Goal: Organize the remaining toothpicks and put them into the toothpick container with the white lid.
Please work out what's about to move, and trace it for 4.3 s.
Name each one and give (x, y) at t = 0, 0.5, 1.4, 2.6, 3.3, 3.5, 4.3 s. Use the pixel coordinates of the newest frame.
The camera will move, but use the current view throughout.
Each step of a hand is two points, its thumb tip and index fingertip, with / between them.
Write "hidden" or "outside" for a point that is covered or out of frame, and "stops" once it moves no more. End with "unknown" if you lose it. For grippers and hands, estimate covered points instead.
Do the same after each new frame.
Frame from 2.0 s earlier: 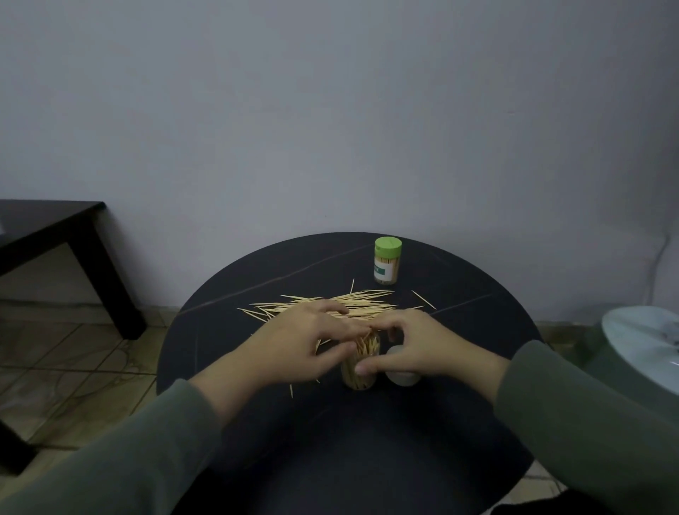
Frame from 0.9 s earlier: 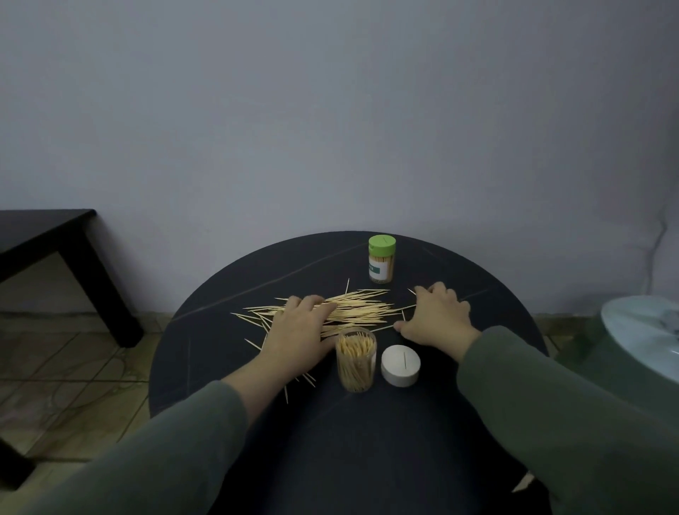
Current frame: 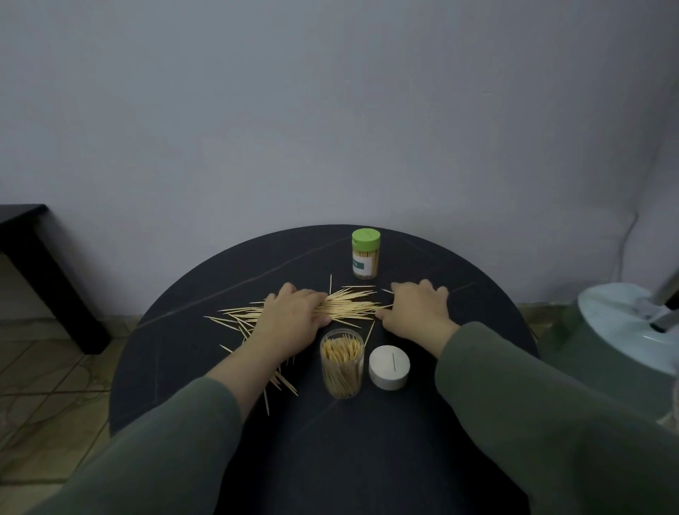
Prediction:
small bunch of toothpicks: hidden hidden hidden (325, 311) (318, 304) (320, 293) (320, 269)
small bunch of toothpicks: hidden hidden hidden (359, 306) (360, 300) (355, 287) (364, 280)
left hand: (331, 311)/(328, 286) (328, 310)/(331, 296) (324, 315)/(325, 296) (324, 301)/(327, 291) (314, 296)/(317, 290) (313, 293)/(313, 287) (327, 275)/(336, 269)
right hand: (375, 309)/(393, 284) (370, 311)/(351, 295) (341, 317)/(334, 298) (359, 306)/(358, 297) (364, 297)/(364, 297) (361, 293)/(360, 293) (361, 293)/(347, 291)

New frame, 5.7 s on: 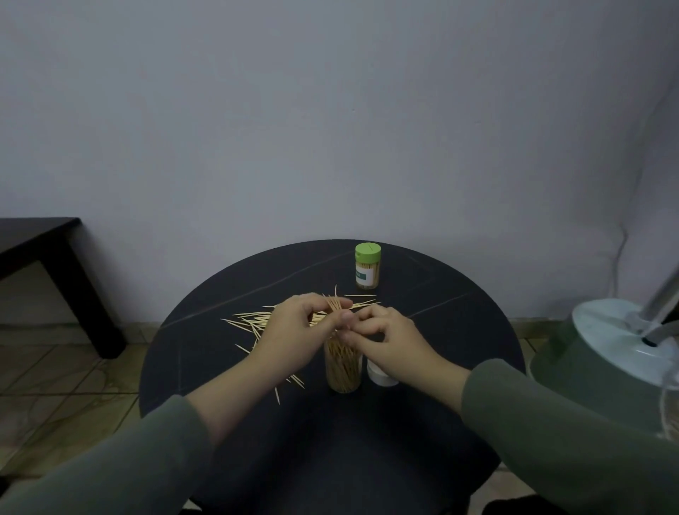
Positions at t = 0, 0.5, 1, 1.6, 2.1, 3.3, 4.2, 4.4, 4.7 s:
small bunch of toothpicks: hidden hidden hidden hidden hidden (329, 318) (335, 308) (335, 299) (327, 270)
small bunch of toothpicks: hidden hidden hidden hidden hidden (353, 314) (356, 302) (363, 290) (361, 280)
left hand: (352, 310)/(356, 308) (352, 317)/(358, 303) (354, 333)/(356, 293) (375, 337)/(376, 333) (336, 298)/(346, 297) (328, 321)/(322, 323) (326, 304)/(330, 300) (326, 298)/(328, 292) (325, 279)/(332, 273)
right hand: (339, 331)/(334, 335) (337, 360)/(336, 320) (339, 348)/(344, 319) (343, 348)/(352, 341) (353, 353)/(343, 312) (358, 315)/(352, 314) (364, 299)/(361, 293) (372, 293)/(370, 287) (358, 287)/(350, 279)

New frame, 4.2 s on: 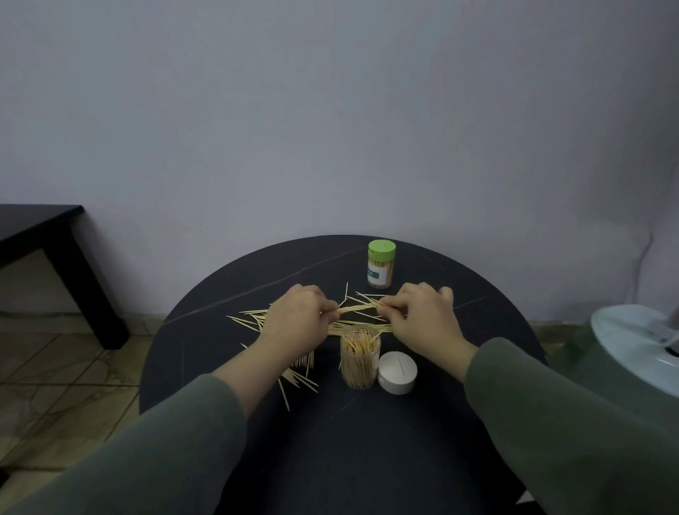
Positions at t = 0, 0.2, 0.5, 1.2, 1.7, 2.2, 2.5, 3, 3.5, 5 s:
small bunch of toothpicks: (348, 309) (348, 299) (342, 269) (358, 310) (350, 329) hidden hidden hidden hidden hidden
small bunch of toothpicks: (370, 303) (378, 290) (379, 281) (365, 310) (360, 331) hidden hidden hidden hidden hidden
left hand: (338, 304)/(342, 300) (339, 299)/(341, 292) (341, 279)/(347, 272) (359, 317)/(368, 311) (354, 336)/(357, 320) (363, 339)/(367, 307) (364, 335)/(371, 328) (389, 334)/(390, 323) (355, 316)/(366, 294) (371, 335)/(380, 336)
right hand: (379, 300)/(376, 294) (388, 294)/(385, 288) (376, 288)/(367, 279) (364, 319)/(355, 309) (359, 328)/(354, 313) (351, 369)/(355, 298) (350, 371)/(359, 296) (346, 374)/(352, 348) (348, 369)/(350, 349) (365, 365)/(357, 336)

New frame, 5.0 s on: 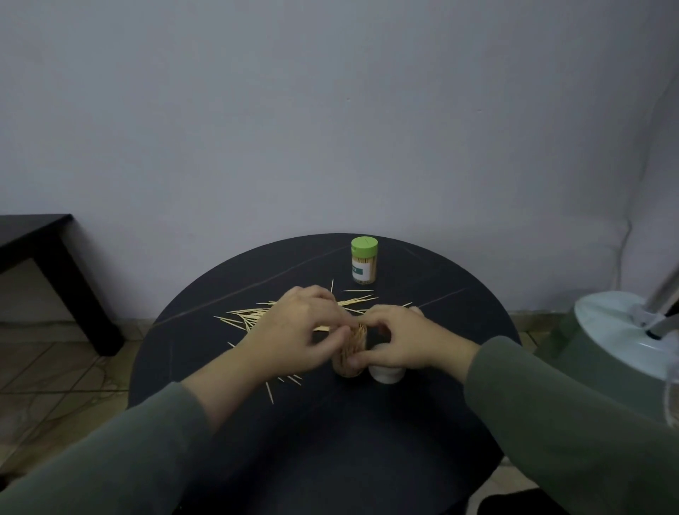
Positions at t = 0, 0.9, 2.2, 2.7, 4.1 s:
small bunch of toothpicks: hidden hidden (323, 270) (345, 301) hidden
small bunch of toothpicks: hidden (347, 302) (359, 274) (361, 282) hidden
left hand: (347, 327)/(358, 329) (323, 319)/(337, 303) (323, 276)/(329, 268) (350, 308)/(352, 296) (345, 339)/(359, 294)
right hand: (344, 356)/(338, 329) (351, 313)/(347, 302) (363, 282)/(353, 275) (357, 280)/(349, 271) (342, 349)/(340, 312)

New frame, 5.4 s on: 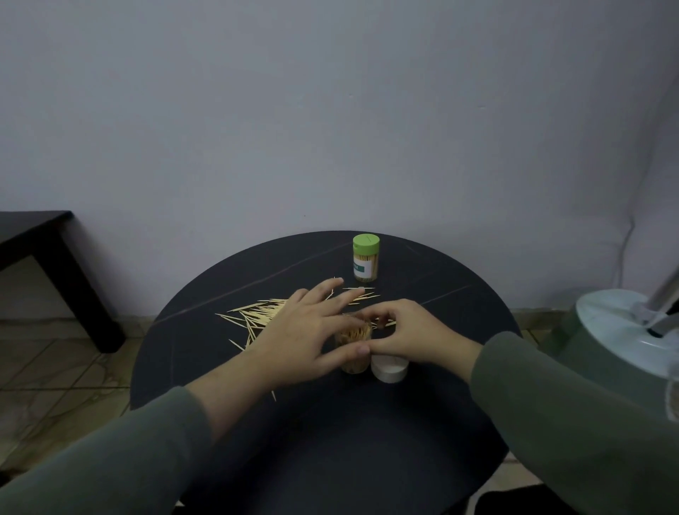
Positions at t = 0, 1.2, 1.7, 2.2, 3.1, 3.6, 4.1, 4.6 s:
small bunch of toothpicks: hidden hidden hidden hidden (346, 311) (347, 311) (345, 313) (351, 297)
small bunch of toothpicks: hidden hidden hidden hidden (362, 310) (363, 307) (371, 311) (373, 294)
left hand: (367, 344)/(368, 318) (340, 326)/(333, 297) (341, 306)/(330, 280) (340, 292)/(339, 288) (343, 310)/(342, 308) (343, 307)/(342, 304) (337, 308)/(336, 301) (341, 294)/(343, 293)
right hand: (353, 344)/(346, 315) (403, 316)/(403, 290) (379, 303)/(372, 298) (355, 290)/(351, 284) (363, 303)/(358, 297) (369, 304)/(362, 296) (375, 305)/(369, 298) (379, 292)/(374, 290)

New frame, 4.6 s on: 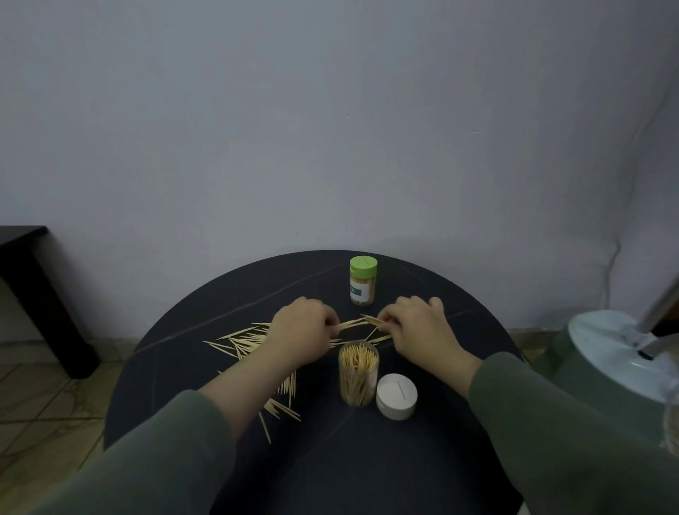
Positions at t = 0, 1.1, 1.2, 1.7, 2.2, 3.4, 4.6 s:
clear open toothpick container: (359, 375) (359, 375) (359, 375) (359, 375) (359, 370) (351, 364) (352, 361)
small bunch of toothpicks: (349, 324) (346, 315) (349, 321) (358, 350) hidden hidden hidden
small bunch of toothpicks: (372, 321) (360, 333) (362, 337) hidden hidden hidden hidden
left hand: (339, 321)/(341, 319) (347, 326)/(355, 318) (349, 332)/(357, 324) (355, 357)/(359, 348) (365, 372)/(359, 324) (353, 365)/(350, 324) (270, 404)/(279, 385)
right hand: (378, 319)/(373, 316) (352, 338)/(351, 335) (353, 342)/(352, 338) (365, 336)/(355, 319) (356, 357)/(345, 316) (349, 359)/(340, 319) (365, 332)/(357, 332)

